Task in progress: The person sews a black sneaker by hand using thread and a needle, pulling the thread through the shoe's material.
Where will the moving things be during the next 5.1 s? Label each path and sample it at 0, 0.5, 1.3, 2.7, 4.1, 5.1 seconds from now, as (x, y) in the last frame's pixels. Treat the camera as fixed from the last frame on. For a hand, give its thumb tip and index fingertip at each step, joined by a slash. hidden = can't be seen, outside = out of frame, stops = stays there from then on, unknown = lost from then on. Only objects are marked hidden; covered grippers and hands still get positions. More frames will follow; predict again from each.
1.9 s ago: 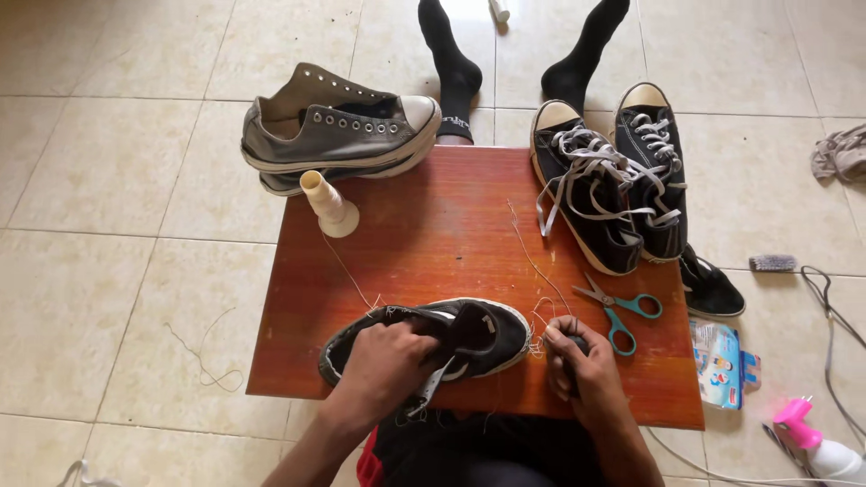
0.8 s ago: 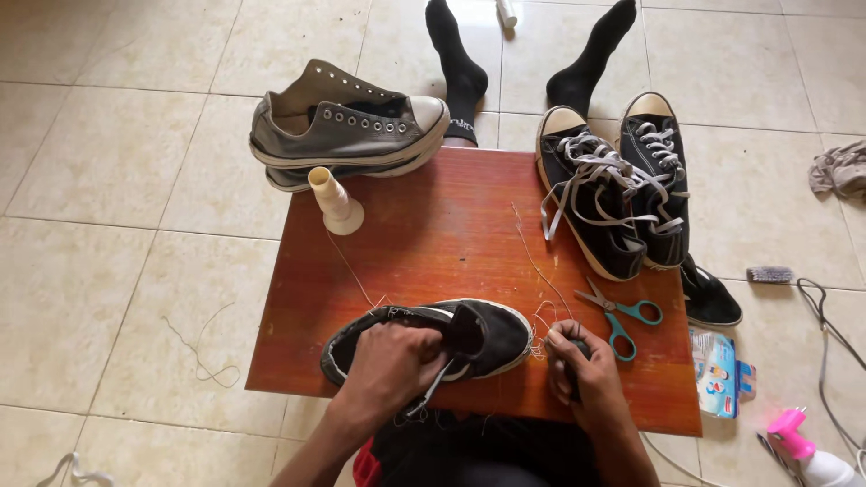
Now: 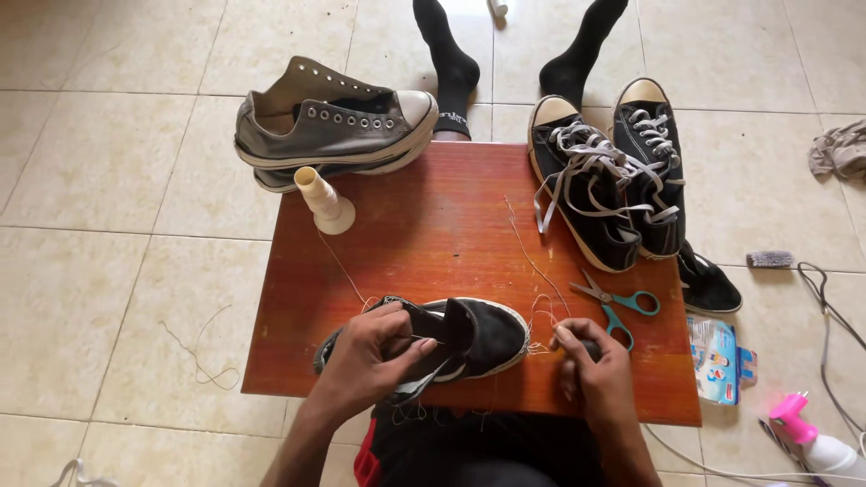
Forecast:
dark-handled stitching awl: (583, 353) (565, 363) (566, 363) (557, 357) (588, 363) (579, 369)
left hand: (433, 342)/(383, 355) (438, 339)/(390, 353) (440, 341)/(390, 354) (433, 334)/(435, 335) (442, 349)/(429, 343) (453, 345)/(403, 361)
right hand: (561, 330)/(557, 340) (537, 355)/(540, 352) (534, 352)/(539, 354) (533, 354)/(532, 339) (564, 351)/(566, 363) (551, 361)/(558, 370)

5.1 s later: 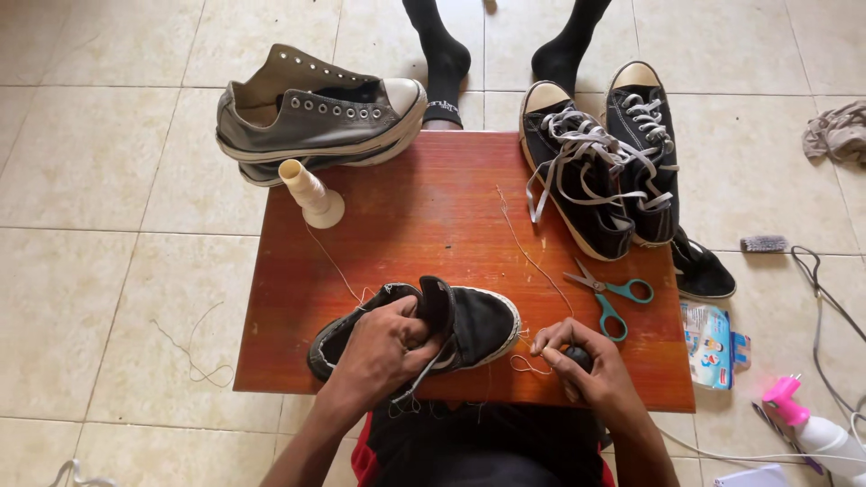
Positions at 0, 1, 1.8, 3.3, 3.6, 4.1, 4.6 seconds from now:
black sneaker with white side stripe: (425, 330) (422, 331) (424, 332) (406, 309) stops
dark-handled stitching awl: (575, 357) (563, 352) (572, 365) (561, 376) (556, 355) (548, 362) (546, 361)
left hand: (448, 337)/(398, 354) (374, 327)/(359, 312) (461, 316)/(431, 356) (447, 307)/(422, 320) (439, 315)/(433, 327) (438, 318)/(408, 325) (441, 321)/(421, 329)
right hand: (547, 350)/(554, 359) (534, 339)/(538, 341) (569, 366)/(543, 332) (539, 371)/(531, 354) (532, 349)/(527, 338) (525, 356)/(516, 345) (522, 356)/(515, 345)

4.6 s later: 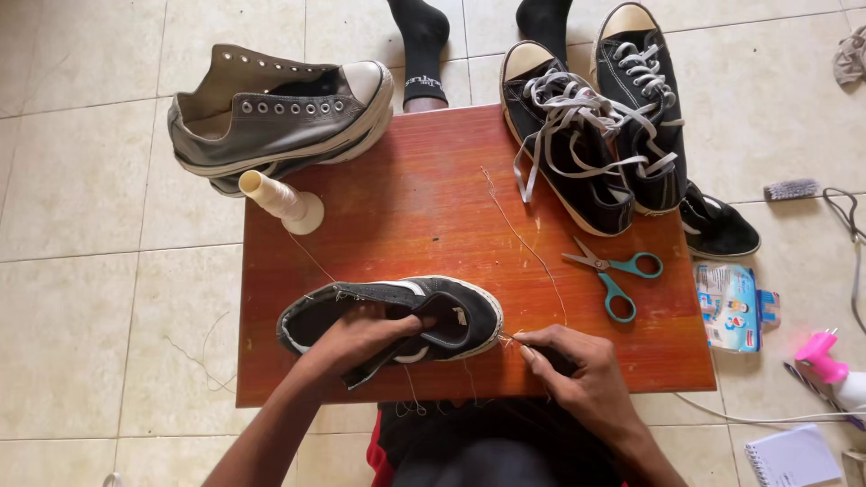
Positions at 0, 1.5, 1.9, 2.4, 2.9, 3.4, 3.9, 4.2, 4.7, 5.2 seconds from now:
dark-handled stitching awl: (549, 356) (526, 332) (526, 326) (518, 322) (498, 326) (529, 338) stops
cream sewing thread: (548, 273) (530, 255) (530, 255) (530, 255) (530, 255) (530, 255) (530, 255) (530, 255) (531, 261) (526, 273)
left hand: (433, 324)/(414, 334) (437, 318)/(446, 320) (438, 316)/(450, 312) (436, 312)/(446, 311) (435, 315)/(443, 315) (354, 305)/(352, 320) (406, 327)/(395, 310) (410, 328)/(398, 334) (383, 334)/(361, 349) (391, 350)/(394, 354)
right hand: (523, 353)/(515, 341) (509, 334)/(510, 329) (503, 327)/(509, 332) (496, 325)/(502, 327) (485, 329)/(498, 325) (515, 338)/(518, 335) (510, 338)/(516, 337) stops

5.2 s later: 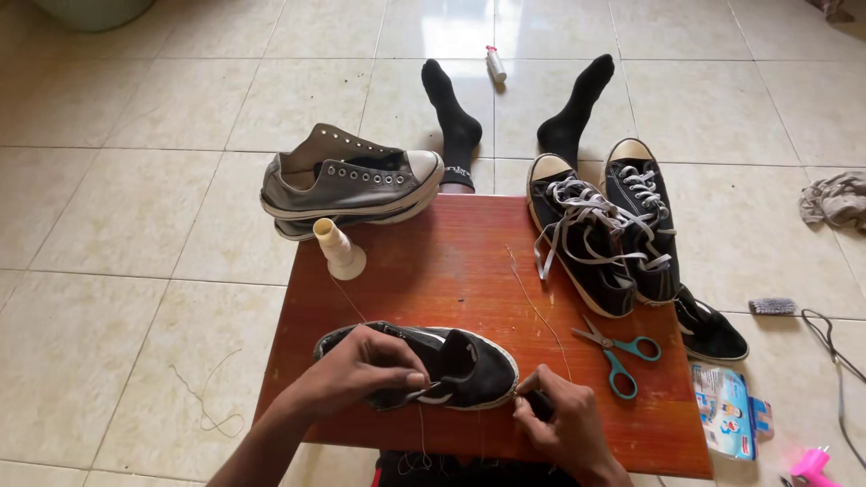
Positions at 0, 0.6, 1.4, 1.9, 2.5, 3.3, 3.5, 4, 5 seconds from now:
dark-handled stitching awl: (537, 403) (531, 399) (524, 389) (523, 391) (528, 387) (525, 385) (524, 388) (519, 393) hidden
left hand: (426, 381)/(427, 386) (432, 372)/(441, 373) (434, 383)/(421, 387) (437, 383)/(430, 392) (450, 375)/(448, 389) (447, 386)/(443, 394) (460, 382)/(451, 395) (455, 396)/(452, 411) (427, 387)/(418, 400)
right hand: (519, 400)/(525, 399) (512, 396)/(523, 395) (505, 394)/(517, 384) (504, 396)/(521, 383) (513, 392)/(528, 389) (513, 391)/(523, 382) (511, 395)/(523, 388) (508, 399)/(520, 381) (522, 403)/(525, 394)

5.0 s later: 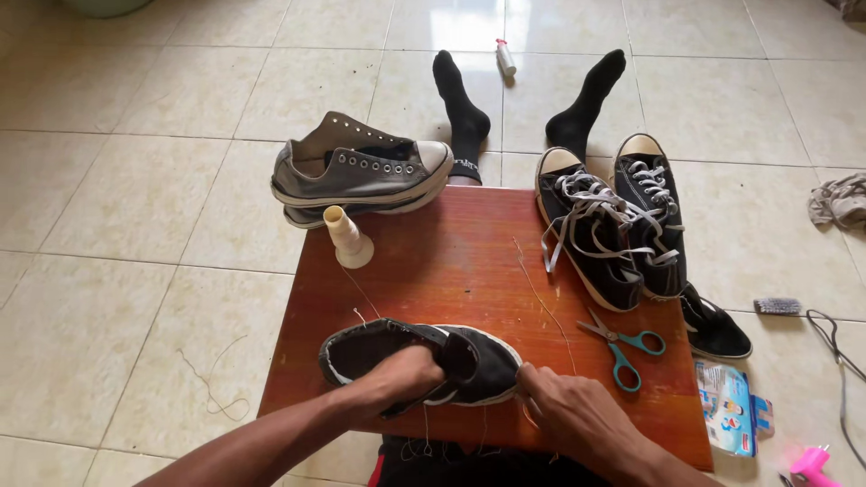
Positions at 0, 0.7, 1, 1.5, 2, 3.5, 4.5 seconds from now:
dark-handled stitching awl: hidden (573, 398) (572, 414) (568, 420) (556, 420) (564, 411) (612, 382)
cream sewing thread: (552, 317) (556, 324) (556, 326) (556, 329) (557, 329) (560, 330) (534, 386)
left hand: (432, 378)/(423, 390) (433, 377)/(422, 391) (422, 380)/(416, 385) (427, 377)/(430, 373) (428, 373)/(409, 377) (411, 374)/(393, 369) (395, 380)/(387, 386)
right hand: (526, 396)/(529, 387) (539, 406)/(588, 399) (535, 426)/(555, 399) (528, 430)/(543, 424) (522, 418)/(528, 427) (539, 400)/(536, 402) (579, 366)/(596, 383)

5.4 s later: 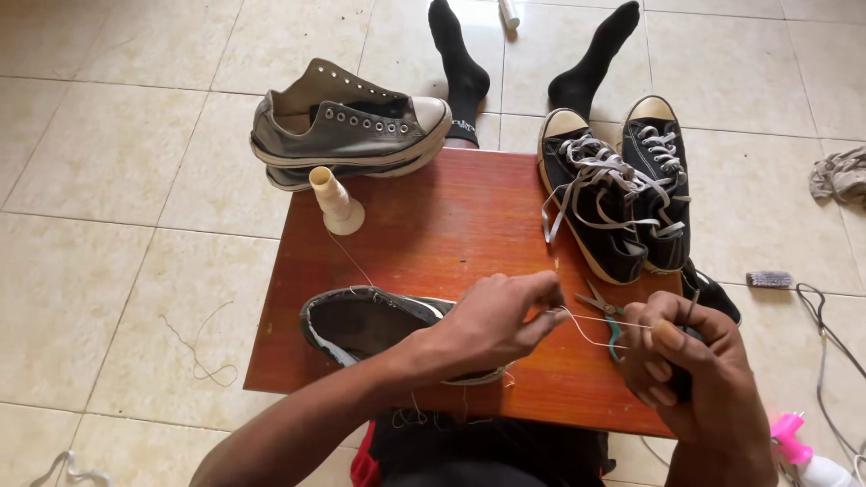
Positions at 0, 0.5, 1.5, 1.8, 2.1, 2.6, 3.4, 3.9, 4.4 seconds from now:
dark-handled stitching awl: (674, 354) (644, 342) (575, 373) stops
cream sewing thread: (585, 327) (546, 325) (536, 302) stops
left hand: (567, 316)/(557, 312) (510, 297)/(515, 209) (400, 336)/(399, 336) (408, 336)/(395, 342) (406, 333)/(398, 333) (402, 312)/(397, 323) (417, 334)/(404, 333) (424, 351)/(426, 341) (426, 347)/(412, 336)
right hand: (657, 325)/(653, 350) (627, 298)/(633, 323) (541, 374)/(556, 388) (555, 355)/(563, 371) (549, 355)/(560, 365) (555, 350)/(565, 361) stops

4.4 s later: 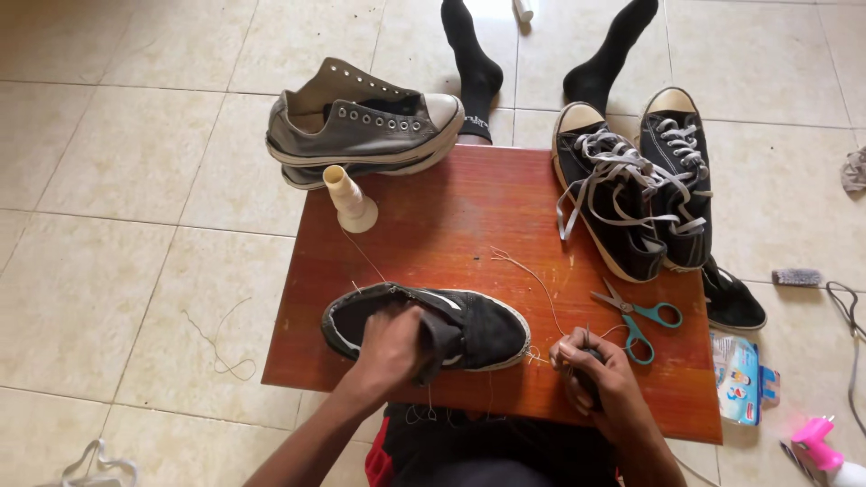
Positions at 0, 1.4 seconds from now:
left hand: (435, 342)/(420, 331) (438, 345)/(417, 350)

